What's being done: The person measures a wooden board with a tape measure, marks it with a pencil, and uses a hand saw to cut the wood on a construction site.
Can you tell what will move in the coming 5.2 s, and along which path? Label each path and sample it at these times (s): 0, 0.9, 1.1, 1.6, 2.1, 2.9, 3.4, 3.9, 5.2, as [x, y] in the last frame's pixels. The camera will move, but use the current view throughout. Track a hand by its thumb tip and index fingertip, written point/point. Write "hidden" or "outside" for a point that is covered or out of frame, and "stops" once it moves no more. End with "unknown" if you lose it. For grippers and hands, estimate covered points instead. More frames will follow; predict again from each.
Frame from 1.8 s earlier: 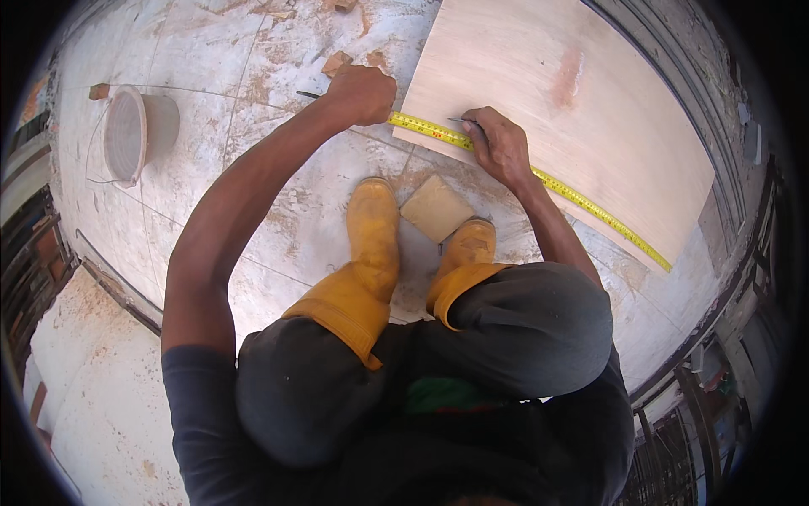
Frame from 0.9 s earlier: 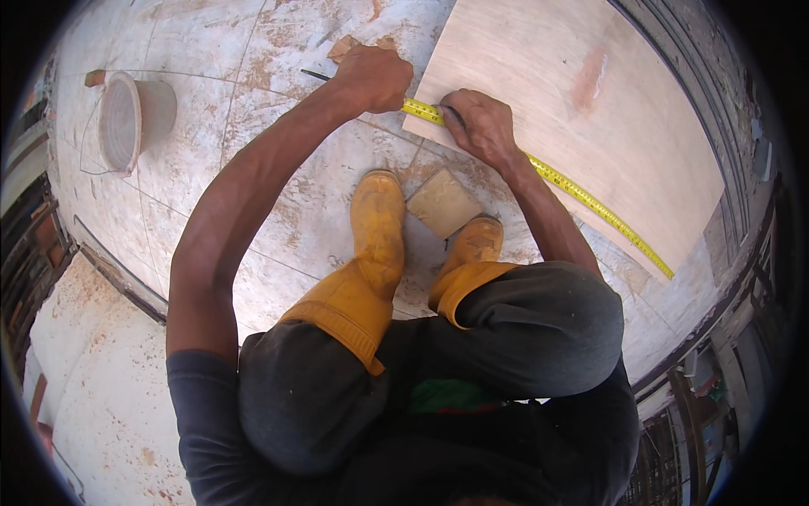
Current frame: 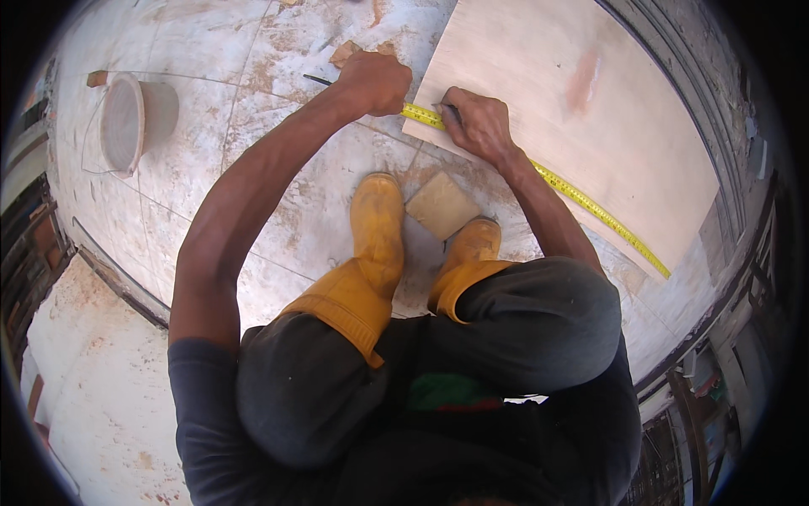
teal and pink tape measure: [389, 105] [390, 100] [388, 103] [405, 189] [435, 197] [470, 206] [313, 140] [301, 149] [301, 149]
thin gray marking pencil: [449, 109] [449, 104] [461, 103] [542, 202] [579, 265] [527, 234] hidden hidden hidden
hammer with wooden handle: hidden hidden hidden hidden hidden hidden hidden [481, 358] [506, 377]
left hand: [394, 99]/[392, 92] [394, 97]/[389, 92] [394, 99]/[388, 94] [404, 205]/[418, 173] [424, 208]/[429, 155] [458, 217]/[483, 180] [329, 148]/[318, 113] [550, 147]/[557, 138] [524, 95]/[510, 88]
right hand: [445, 110]/[451, 110] [445, 106]/[453, 106] [460, 109]/[471, 107] [541, 206]/[550, 212] [585, 268]/[598, 265] [528, 242]/[531, 237] [521, 273]/[528, 273] [467, 344]/[464, 358] [510, 357]/[513, 359]

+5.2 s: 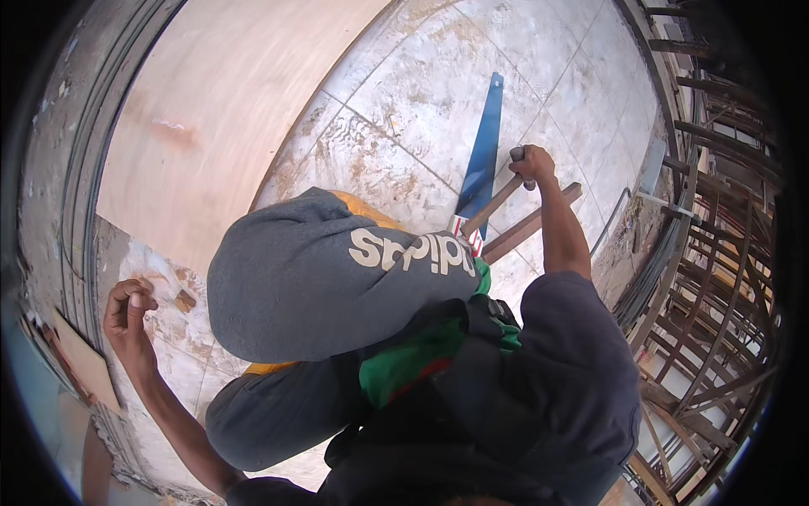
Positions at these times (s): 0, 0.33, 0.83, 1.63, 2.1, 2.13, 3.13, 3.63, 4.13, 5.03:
blue hand saw with stars-and-stripes handle: [478, 181] [478, 181] [478, 173] [122, 64] [153, 282] [159, 280] [195, 279] [193, 274] stops
hammer with wooden handle: [501, 196] [405, 131] [382, 130] stops
left hand: [137, 291]/[141, 289] [168, 234]/[171, 236] [190, 242]/[194, 240] [173, 250]/[182, 233] [198, 294]/[211, 287] [206, 293]/[217, 289] [249, 304]/[256, 307] [246, 302]/[253, 308] stops
right hand: [511, 163]/[518, 158] [420, 97]/[434, 91] [457, 247]/[467, 246] [264, 22]/[267, 34] [215, 270]/[218, 274] [221, 271]/[224, 273] [270, 285]/[282, 276] stops

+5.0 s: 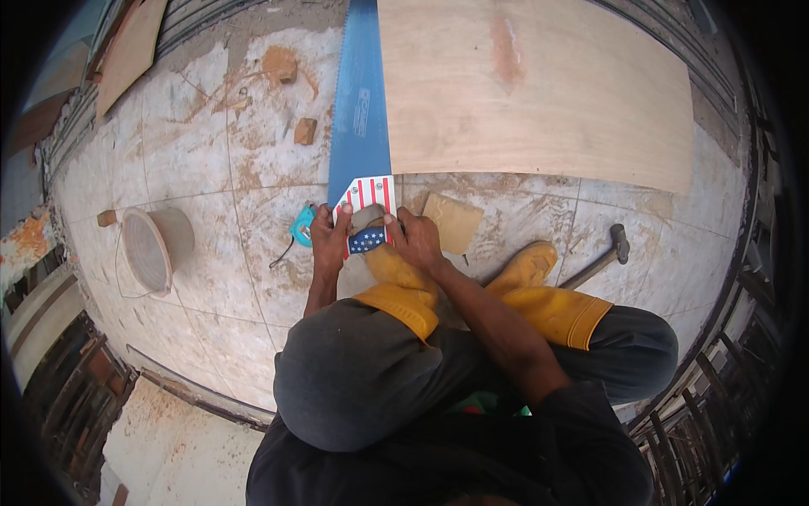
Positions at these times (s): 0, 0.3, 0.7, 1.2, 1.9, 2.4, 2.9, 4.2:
right hand: [388, 218]/[400, 226] [387, 218]/[400, 225] [386, 219]/[400, 224] [386, 218]/[402, 224] [383, 220]/[400, 226] [384, 220]/[400, 225] [387, 219]/[401, 223] outside

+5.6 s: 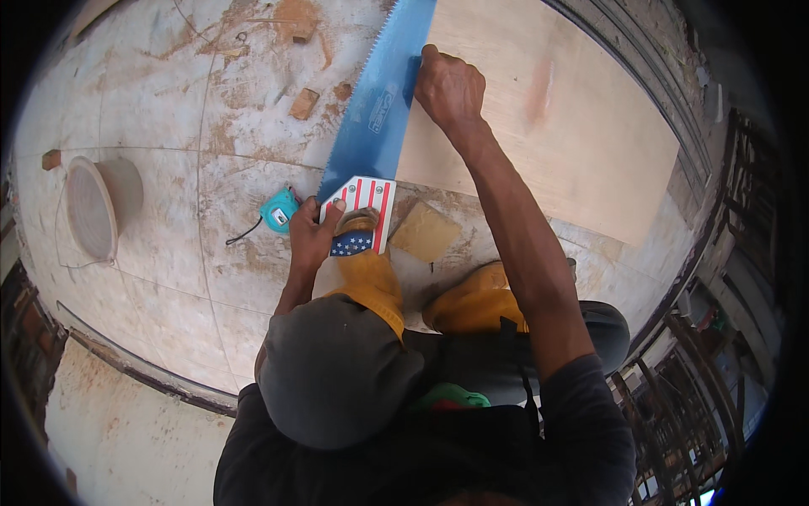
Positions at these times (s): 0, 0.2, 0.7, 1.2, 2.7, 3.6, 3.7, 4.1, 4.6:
blue hand saw with stars-and-stripes handle: [373, 130] [372, 130] [370, 125] [257, 107] [213, 109] stops
left hand: [342, 204]/[331, 216] [341, 202]/[330, 215] [340, 197]/[331, 208] [249, 185]/[251, 197] [373, 151]/[367, 145] [382, 123]/[377, 118] [381, 127]/[376, 123] [389, 145]/[384, 132] [252, 231]/[255, 221]
right hand: [430, 73]/[433, 72] [420, 116]/[420, 113] [399, 217]/[401, 212] [468, 150]/[471, 148] [565, 209]/[540, 199] [579, 192]/[562, 179] [577, 194]/[561, 183] [525, 219]/[522, 213] [474, 244]/[480, 233]

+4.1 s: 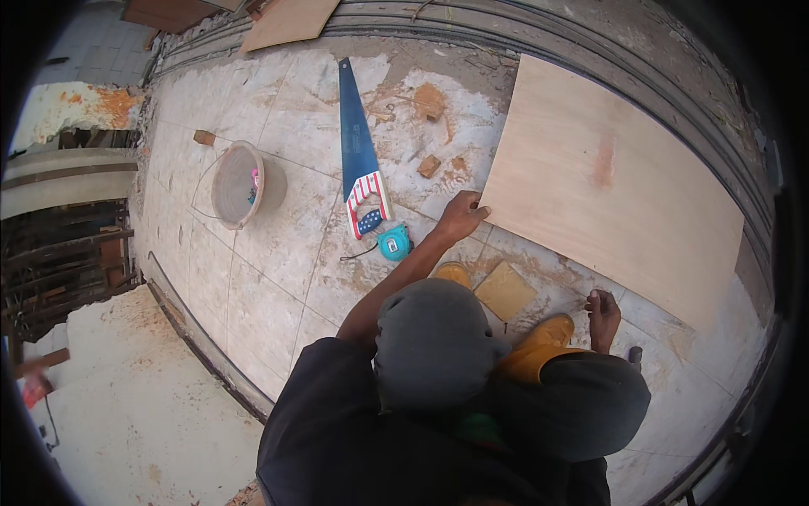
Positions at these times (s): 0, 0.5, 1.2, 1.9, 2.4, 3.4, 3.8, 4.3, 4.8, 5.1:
large plywood board: [617, 187] [621, 189] [641, 210] [621, 187] [623, 197] [626, 187] [624, 177] [628, 196] stops
dark brown wooden batten: [558, 483] [558, 483] [558, 483] [519, 466] [622, 428] [683, 41] [644, 73] stops
left hand: [486, 210]/[484, 201] [368, 245]/[372, 240] [553, 127]/[574, 113] [550, 110]/[558, 102] [501, 91]/[473, 79] [515, 94]/[514, 108] [518, 96]/[519, 108] [516, 85]/[514, 98] [498, 96]/[472, 72] [450, 134]/[442, 122]
right hand: [594, 294]/[594, 292] [546, 312]/[552, 301] [633, 265]/[654, 295] [502, 441]/[480, 455] [572, 424]/[567, 429] [673, 49]/[682, 70] [667, 102]/[680, 134] [678, 209]/[692, 195] [582, 396]/[593, 407] [590, 374]/[601, 380]

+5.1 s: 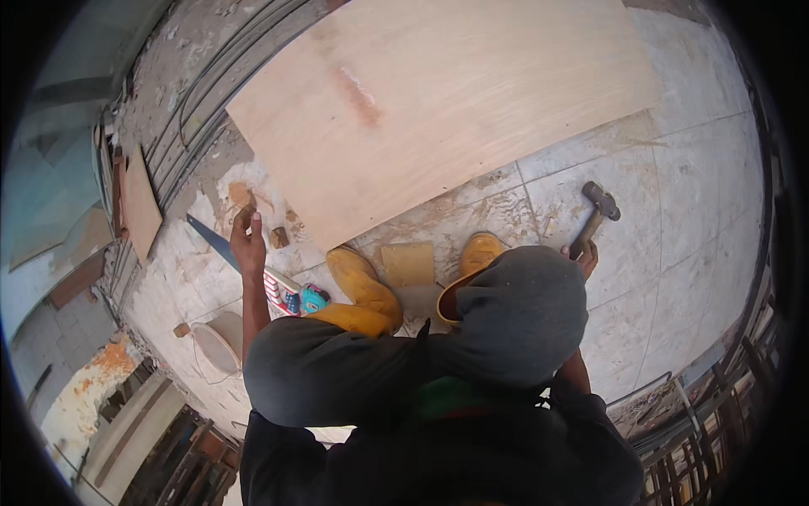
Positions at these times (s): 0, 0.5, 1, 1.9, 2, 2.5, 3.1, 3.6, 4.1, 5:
blue hand saw with stars-and-stripes handle: [236, 257] [252, 265] [220, 269] [147, 34] [152, 40] [87, 104] [243, 157] [254, 180] [280, 213] [244, 182]
left hand: [257, 216]/[251, 209] [309, 278]/[287, 296] [225, 291]/[235, 288] [391, 48]/outside [412, 67]/outside [332, 308]/[239, 185] [270, 181]/[256, 174] [325, 193]/[334, 195] stops
right hand: [566, 247]/[584, 240] [497, 151]/[493, 138] [396, 145]/[391, 136] [229, 13]/outside [245, 18]/outside [158, 133]/outside [305, 200]/[298, 164] [312, 229]/[303, 193] [343, 271]/[344, 237] [307, 233]/[293, 197]

